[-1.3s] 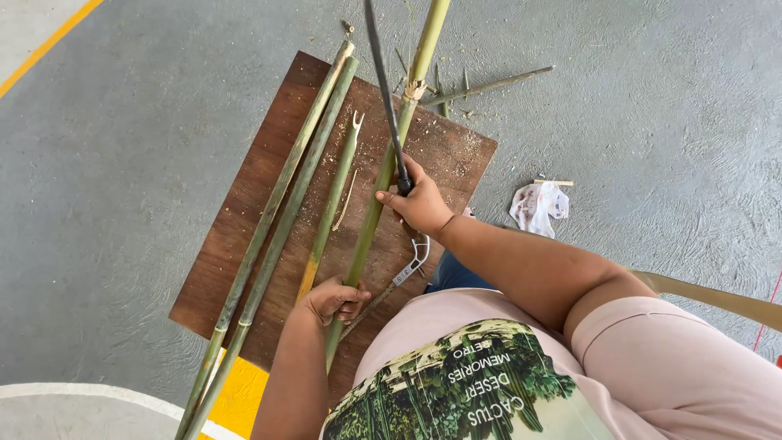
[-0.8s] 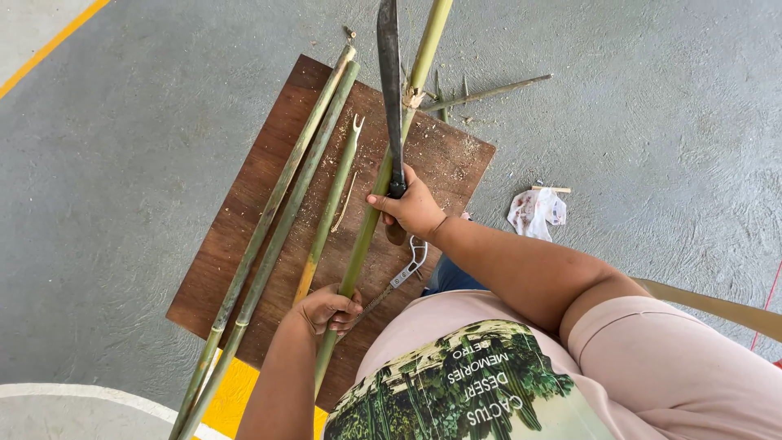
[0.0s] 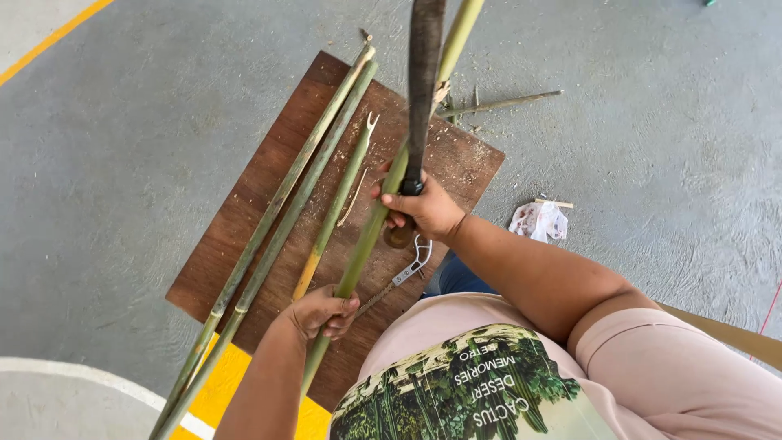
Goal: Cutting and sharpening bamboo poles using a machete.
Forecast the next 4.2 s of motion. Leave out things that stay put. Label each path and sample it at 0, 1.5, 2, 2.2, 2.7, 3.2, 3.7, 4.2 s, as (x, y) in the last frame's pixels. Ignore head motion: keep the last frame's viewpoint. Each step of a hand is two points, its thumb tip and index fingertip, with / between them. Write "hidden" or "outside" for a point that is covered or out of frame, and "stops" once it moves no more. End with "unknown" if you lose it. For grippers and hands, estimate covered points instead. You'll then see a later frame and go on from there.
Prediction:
long green bamboo pole with splintered tip: (353, 271) (357, 272) (351, 263) (362, 258) (357, 255) (354, 252) (353, 256) (358, 248)
machete: (419, 110) (424, 115) (396, 115) (380, 144) (437, 138) (402, 174) (404, 190) (420, 147)
left hand: (357, 304)/(343, 310) (369, 301)/(358, 305) (354, 280)/(337, 285) (368, 274)/(354, 276) (363, 266)/(351, 268) (360, 269)/(350, 270) (357, 272)/(345, 271) (362, 270)/(351, 266)
right hand: (385, 198)/(381, 172) (396, 202)/(386, 176) (378, 198)/(382, 179) (411, 201)/(423, 180) (472, 172)/(476, 169) (462, 188)/(461, 180) (451, 207)/(450, 199) (464, 194)/(464, 184)

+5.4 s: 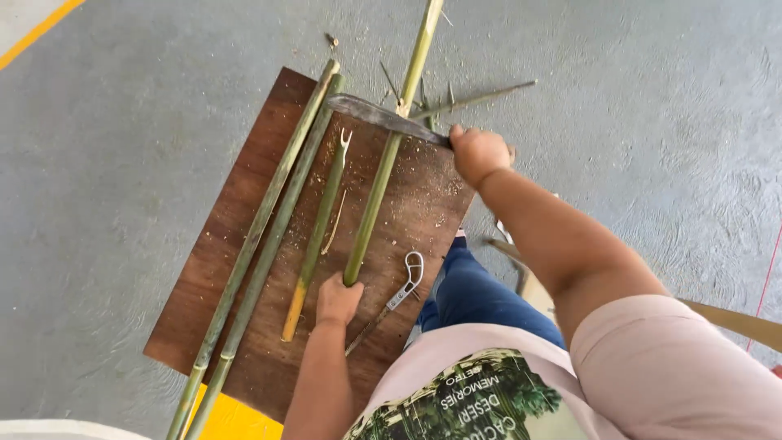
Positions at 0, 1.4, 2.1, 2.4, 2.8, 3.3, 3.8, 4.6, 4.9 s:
long green bamboo pole with splintered tip: (356, 263) (358, 272) (360, 274) (359, 269) (356, 272) (363, 272) (373, 280) (365, 282) (365, 284)
machete: (409, 128) (376, 231) (379, 187) (412, 168) (362, 252) (480, 44) (446, 76) (496, 39) (480, 51)
left hand: (355, 280)/(347, 278) (362, 288)/(350, 286) (364, 292)/(358, 290) (365, 288)/(357, 286) (362, 287)/(354, 288) (368, 290)/(356, 287) (378, 301)/(369, 295) (359, 301)/(349, 301) (359, 306)/(342, 304)
right hand: (455, 154)/(452, 147) (427, 231)/(425, 220) (444, 203)/(441, 184) (453, 198)/(445, 180) (425, 245)/(416, 234) (484, 112)/(497, 108) (476, 150)/(482, 140) (488, 129)/(500, 120) (492, 134)/(501, 127)

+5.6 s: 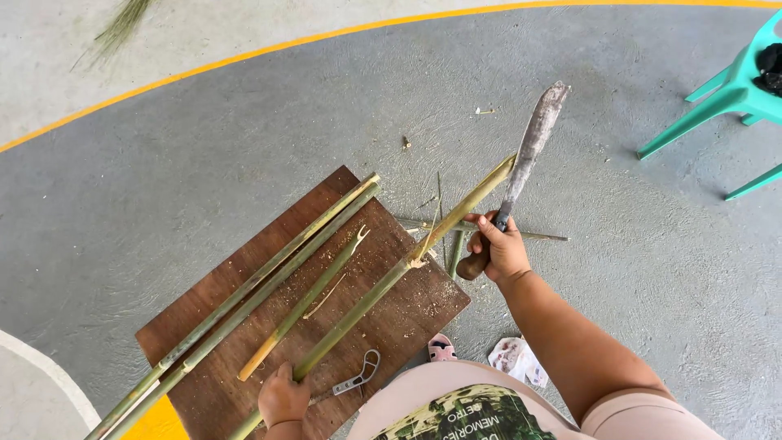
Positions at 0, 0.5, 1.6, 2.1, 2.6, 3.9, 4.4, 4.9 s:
long green bamboo pole with splintered tip: (313, 357) (310, 348) (375, 346) (360, 346) (352, 346) (336, 401) (350, 388) (343, 392)
machete: (520, 174) (469, 204) (451, 280) (442, 281) (442, 289) (501, 251) (519, 248) (535, 257)
left hand: (306, 374)/(294, 372) (311, 359)/(294, 362) (361, 361)/(350, 347) (357, 359)/(343, 351) (355, 357)/(335, 361) (423, 315)/(407, 313) (424, 317)/(404, 318) (417, 328)/(397, 328)
right hand: (482, 219)/(488, 221) (475, 258)/(480, 256) (473, 318)/(478, 317) (464, 318)/(474, 317) (455, 331)/(468, 334) (464, 265)/(475, 269) (475, 263)/(492, 269) (501, 284)/(513, 295)

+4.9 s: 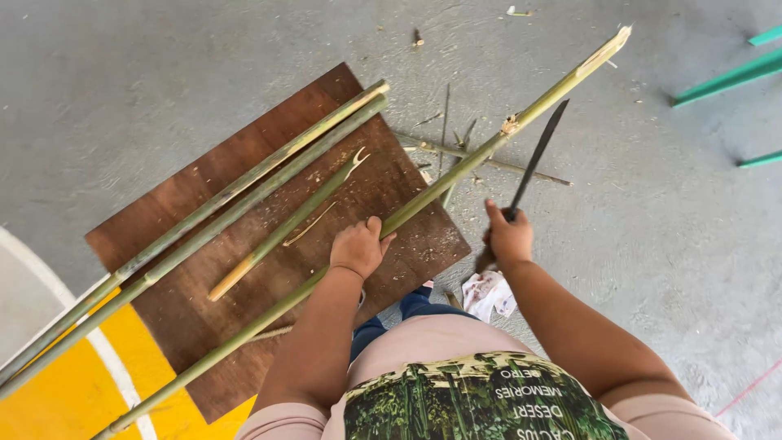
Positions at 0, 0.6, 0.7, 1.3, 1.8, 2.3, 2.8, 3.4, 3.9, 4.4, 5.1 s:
long green bamboo pole with splintered tip: (308, 287) (287, 272) (283, 280) (265, 296) (267, 293) (217, 300) (249, 274) (267, 286) (265, 292) (270, 289) (273, 292)
machete: (525, 181) (326, 289) (307, 302) (225, 282) stops
small hand saw with silver handle: (275, 332) (275, 332) (275, 332) (316, 345) (443, 331) (561, 313) (566, 269) (414, 155) (375, 125) (404, 120) (435, 99)
left hand: (391, 236)/(370, 232) (276, 294)/(262, 280) (271, 301)/(258, 287) (254, 319)/(244, 300) (271, 306)/(248, 286) (350, 242)/(327, 202) (365, 230)/(340, 213) (394, 230)/(379, 197) (371, 242)/(353, 233) (395, 223)/(380, 213) (395, 221)/(387, 197)
right hand: (486, 204)/(494, 217) (385, 281)/(394, 263) (363, 289)/(371, 270) (375, 336)/(357, 324) (497, 348)/(499, 344) (610, 357)/(605, 360) (632, 334)/(594, 329) (435, 193)/(446, 167) (423, 185)/(437, 172) (447, 169)/(457, 161) (467, 178)/(474, 173)

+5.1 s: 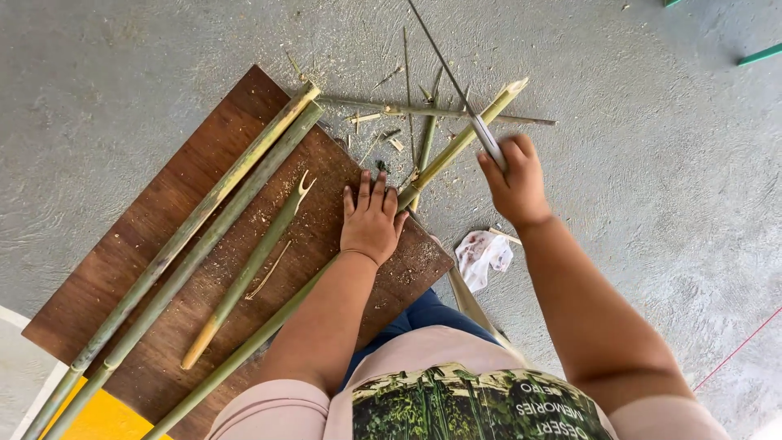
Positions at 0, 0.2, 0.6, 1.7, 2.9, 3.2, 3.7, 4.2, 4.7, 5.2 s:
small hand saw with silver handle: (459, 92) (480, 206) (470, 231) (465, 236) (449, 215) stops
right hand: (481, 160)/(487, 152) (503, 249)/(505, 221) (504, 280)/(502, 254) (496, 288)/(485, 262) (481, 264)/(468, 239) stops

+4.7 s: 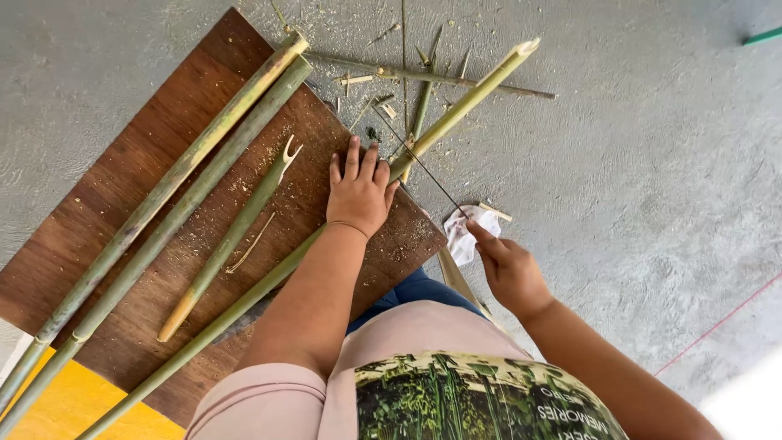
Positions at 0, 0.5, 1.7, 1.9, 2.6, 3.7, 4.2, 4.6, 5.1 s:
small hand saw with silver handle: (447, 196) (447, 195) (455, 196) (402, 134) (428, 162) (407, 145) (401, 132) (449, 184) (464, 195)
right hand: (476, 243)/(465, 218) (476, 244)/(467, 219) (488, 247)/(477, 222) (440, 194)/(430, 170) (460, 219)/(451, 193) (448, 202)/(440, 177) (439, 187)/(430, 163) (480, 233)/(471, 207) (494, 250)/(487, 225)

